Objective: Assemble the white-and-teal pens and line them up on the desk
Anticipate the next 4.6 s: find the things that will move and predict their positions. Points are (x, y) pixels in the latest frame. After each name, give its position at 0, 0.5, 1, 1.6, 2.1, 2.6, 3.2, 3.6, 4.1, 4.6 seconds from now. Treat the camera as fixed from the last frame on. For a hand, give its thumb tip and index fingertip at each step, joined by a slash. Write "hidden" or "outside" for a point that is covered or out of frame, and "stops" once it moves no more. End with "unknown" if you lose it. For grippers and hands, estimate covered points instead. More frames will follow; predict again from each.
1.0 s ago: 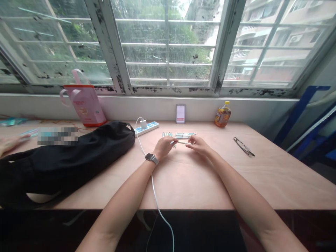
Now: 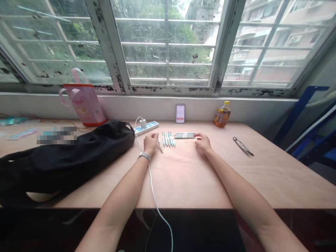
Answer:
white-and-teal pen: (159, 145) (162, 142) (161, 138) (160, 137) stops
left hand: (158, 132)/(158, 133) (166, 152)/(162, 142) (164, 139)/(162, 136) (168, 142)/(174, 136) (171, 144)/(177, 141) (173, 145)/(176, 144) (172, 146)/(176, 145) (173, 144)/(178, 142) (178, 139)/(176, 145) (178, 138)/(176, 146)
right hand: (196, 142)/(193, 136) (198, 142)/(193, 136) (196, 144)/(190, 140) (190, 141)/(189, 137) (191, 141)/(190, 141) (193, 142)/(190, 141) (193, 143)/(191, 142) (192, 142)/(190, 143) (187, 141)/(185, 145) (183, 145)/(182, 145)

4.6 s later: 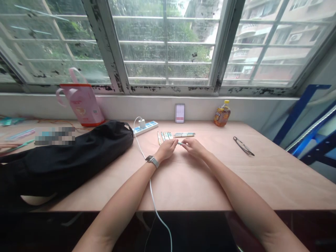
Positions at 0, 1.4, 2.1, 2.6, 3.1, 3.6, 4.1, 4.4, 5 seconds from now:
white-and-teal pen: (181, 143) (181, 145) (184, 145) (185, 146) stops
right hand: (182, 145)/(181, 145) (186, 146)/(184, 145) (185, 144)/(184, 146) (183, 144)/(183, 144) (187, 141)/(186, 143) (184, 142)/(184, 144) (181, 143)/(181, 145) (181, 143)/(181, 146) (190, 147)/(187, 146)

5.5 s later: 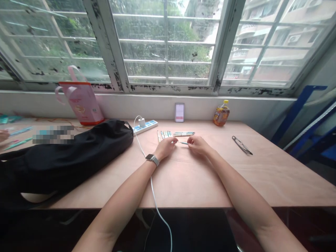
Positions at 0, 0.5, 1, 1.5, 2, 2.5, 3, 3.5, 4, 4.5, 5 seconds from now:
right hand: (190, 144)/(188, 145) (189, 144)/(187, 145) (190, 144)/(188, 144) (188, 145)/(185, 146) (186, 144)/(183, 145) (186, 144)/(185, 145) (187, 141)/(185, 141) stops

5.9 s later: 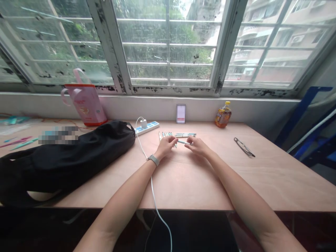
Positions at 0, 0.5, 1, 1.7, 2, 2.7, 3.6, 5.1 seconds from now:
white-and-teal pen: (182, 142) (181, 143) (183, 145) (156, 137) (158, 136) (163, 136) hidden (162, 138)
white-and-teal pen: (185, 137) (185, 137) (185, 137) (185, 137) (185, 137) (186, 144) (181, 141) (182, 143)
left hand: (179, 138)/(177, 142) (179, 137)/(176, 142) (181, 145)/(179, 146) (158, 138)/(154, 140) (161, 139)/(158, 137) (164, 139)/(164, 138) (172, 139)/(173, 142) (182, 143)/(179, 148)
right hand: (185, 144)/(187, 145) (185, 144)/(186, 149) (186, 142)/(185, 142) (187, 142)/(189, 135) (187, 142)/(188, 135) (191, 141)/(191, 140) (188, 142)/(188, 146) (187, 137)/(192, 144)

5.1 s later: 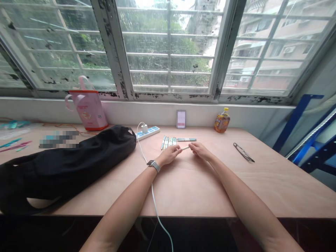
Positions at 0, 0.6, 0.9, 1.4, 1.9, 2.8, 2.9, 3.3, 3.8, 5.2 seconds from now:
white-and-teal pen: (184, 148) (184, 149) (184, 150) (184, 151) (184, 152) (180, 150) (180, 150) (180, 152) (177, 150) (180, 150)
right hand: (188, 143)/(192, 149) (187, 146)/(188, 151) (187, 144)/(190, 152) (187, 144)/(189, 152) (185, 148)/(187, 153) (187, 150)/(187, 152) (187, 151)/(186, 153) (185, 150)/(184, 150) (195, 145)/(194, 146) (185, 146)/(184, 148)

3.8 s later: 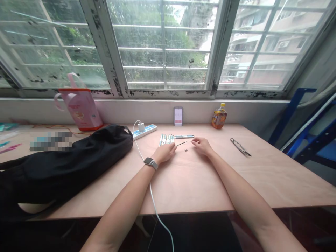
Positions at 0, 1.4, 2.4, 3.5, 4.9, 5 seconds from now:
left hand: (176, 147)/(174, 150) (179, 147)/(176, 150) (179, 147)/(177, 150) (180, 149)/(178, 152) stops
right hand: (192, 142)/(191, 143) (183, 143)/(182, 145) (184, 146)/(181, 144) (182, 147)/(181, 148) (182, 145)/(185, 150) (182, 145)/(185, 150)

